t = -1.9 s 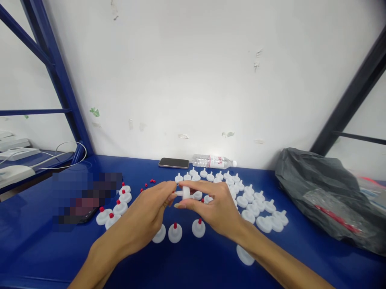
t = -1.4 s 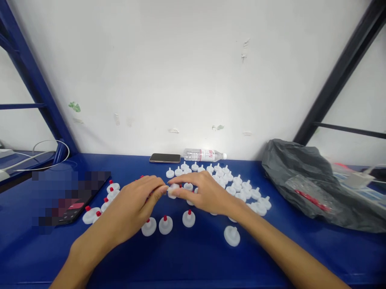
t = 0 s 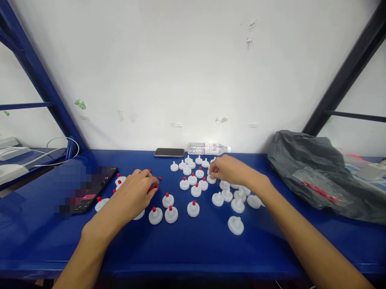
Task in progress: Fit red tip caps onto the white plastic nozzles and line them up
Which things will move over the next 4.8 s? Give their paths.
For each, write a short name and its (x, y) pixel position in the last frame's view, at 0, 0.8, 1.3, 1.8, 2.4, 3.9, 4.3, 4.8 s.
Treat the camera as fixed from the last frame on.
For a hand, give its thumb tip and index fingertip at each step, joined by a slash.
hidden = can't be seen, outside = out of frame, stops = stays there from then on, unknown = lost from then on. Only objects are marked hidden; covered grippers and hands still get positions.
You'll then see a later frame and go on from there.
white plastic nozzle: (212, 178) (206, 161) (193, 163) (190, 174) (191, 178) (189, 176) (182, 175) (180, 183)
left hand: (155, 186)/(159, 187) (158, 187)/(161, 191) (167, 182)/(171, 182) (176, 186)/(185, 181) (179, 186)/(191, 182) (176, 181)/(179, 183) (169, 176)/(169, 188) (171, 182)/(166, 197)
right hand: (213, 176)/(213, 178) (206, 160)/(204, 160) (194, 167)/(190, 159) (184, 180)/(186, 171) (183, 182)/(189, 174) (182, 186)/(180, 169) (185, 176)/(176, 167) (180, 186)/(172, 177)

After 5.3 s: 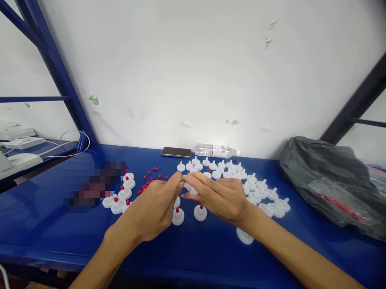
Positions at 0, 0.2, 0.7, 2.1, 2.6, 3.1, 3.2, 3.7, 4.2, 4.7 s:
white plastic nozzle: (191, 188) (190, 187) (186, 205) stops
white plastic nozzle: hidden hidden hidden (221, 169) (214, 164) (199, 172) (197, 174) (194, 183) (191, 181) (189, 177)
red tip cap: hidden hidden hidden (161, 186) (164, 184) (173, 174) (174, 174) (178, 177) (181, 180) hidden
left hand: (175, 190)/(179, 197) (177, 186)/(178, 196) (169, 174)/(171, 182) (150, 197)/(154, 203) (162, 184)/(165, 189) (170, 176)/(175, 174) (172, 176)/(177, 174) (180, 185)/(186, 182) (183, 182)/(180, 184) (178, 180)/(167, 197)
right hand: (189, 195)/(183, 180) (188, 194)/(183, 178) (196, 180)/(189, 179) (219, 165)/(218, 167) (216, 162)/(214, 162) (194, 178)/(197, 163) (188, 185)/(192, 165) (182, 195)/(184, 172) (187, 188)/(181, 176) (181, 188)/(180, 170)

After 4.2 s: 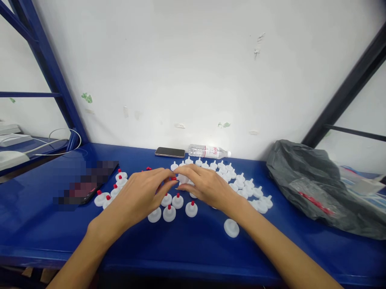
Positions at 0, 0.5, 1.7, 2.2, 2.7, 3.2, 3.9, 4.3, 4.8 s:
white plastic nozzle: (182, 179) (180, 175) (168, 184) (170, 189) stops
white plastic nozzle: hidden hidden hidden (217, 167) (213, 164) (213, 163) (193, 175) (188, 182) (185, 180)
red tip cap: (174, 178) hidden (161, 182) (170, 183) stops
red tip cap: hidden hidden hidden hidden hidden hidden (153, 176) (170, 177) (174, 176)
left hand: (175, 181)/(173, 182) (170, 178)/(159, 194) (159, 182)/(161, 187) (161, 184)/(164, 184) (149, 182)/(150, 189) (148, 190)/(146, 198) (152, 179)/(152, 178) (170, 180)/(175, 177) (175, 176)/(173, 178)
right hand: (179, 186)/(174, 175) (173, 186)/(172, 169) (201, 156)/(198, 153) (215, 163)/(213, 163) (215, 161)/(214, 161) (212, 157)/(211, 157) (187, 177)/(186, 175) (179, 186)/(182, 180) (184, 183)/(177, 178)

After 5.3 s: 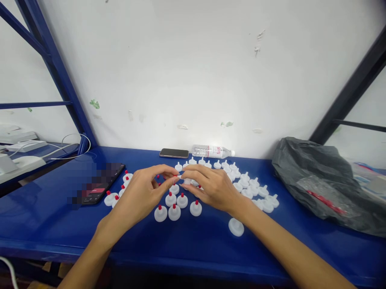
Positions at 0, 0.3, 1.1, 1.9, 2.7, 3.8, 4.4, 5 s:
white plastic nozzle: (188, 180) (186, 182) (185, 181) (187, 189) (189, 192) stops
white plastic nozzle: hidden hidden hidden hidden hidden (219, 176) (206, 161) (198, 164)
red tip cap: (179, 177) hidden hidden (188, 183) (189, 188) stops
left hand: (180, 176)/(179, 178) (176, 178)/(169, 193) (176, 177)/(169, 193) (154, 187)/(158, 193) (155, 188)/(157, 194) (161, 182)/(162, 185) (164, 175)/(166, 175) (167, 175)/(170, 175)
right hand: (184, 185)/(182, 176) (181, 190)/(180, 173) (180, 187)/(175, 178) (185, 186)/(188, 188) (187, 191)/(187, 191) (222, 171)/(220, 173) (211, 160)/(211, 163) (204, 161)/(207, 165)

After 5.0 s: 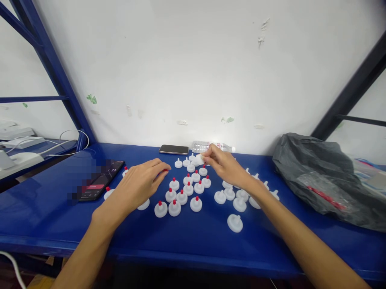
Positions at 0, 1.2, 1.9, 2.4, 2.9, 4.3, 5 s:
white plastic nozzle: (198, 160) (194, 178) (190, 174) (189, 170) (189, 175) (183, 182) (160, 174)
red tip cap: hidden (184, 181) (180, 175) (177, 171) hidden hidden (155, 173)
left hand: (167, 171)/(170, 172) (184, 183)/(188, 181) (180, 177)/(181, 177) (179, 174)/(172, 180) (181, 175)/(171, 190) (181, 174)/(171, 202) (154, 173)/(154, 175)
right hand: (205, 157)/(207, 161) (185, 185)/(192, 176) (179, 189)/(181, 167) (185, 181)/(183, 164) (185, 182)/(184, 167) (178, 189)/(181, 173) (202, 159)/(196, 159)

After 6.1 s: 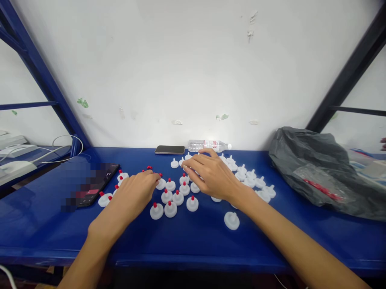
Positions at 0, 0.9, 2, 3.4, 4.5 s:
white plastic nozzle: (160, 184) (166, 183) (170, 178) (176, 178) (176, 178)
red tip cap: (160, 175) hidden (169, 171) (175, 173) (175, 173)
left hand: (156, 180)/(159, 183) (161, 179)/(159, 183) (144, 192)/(168, 177) (151, 185)/(154, 190) (152, 183)/(159, 187)
right hand: (187, 169)/(182, 169) (184, 172)/(182, 173) (183, 177)/(180, 176) (208, 147)/(205, 151) (216, 168)/(218, 170)

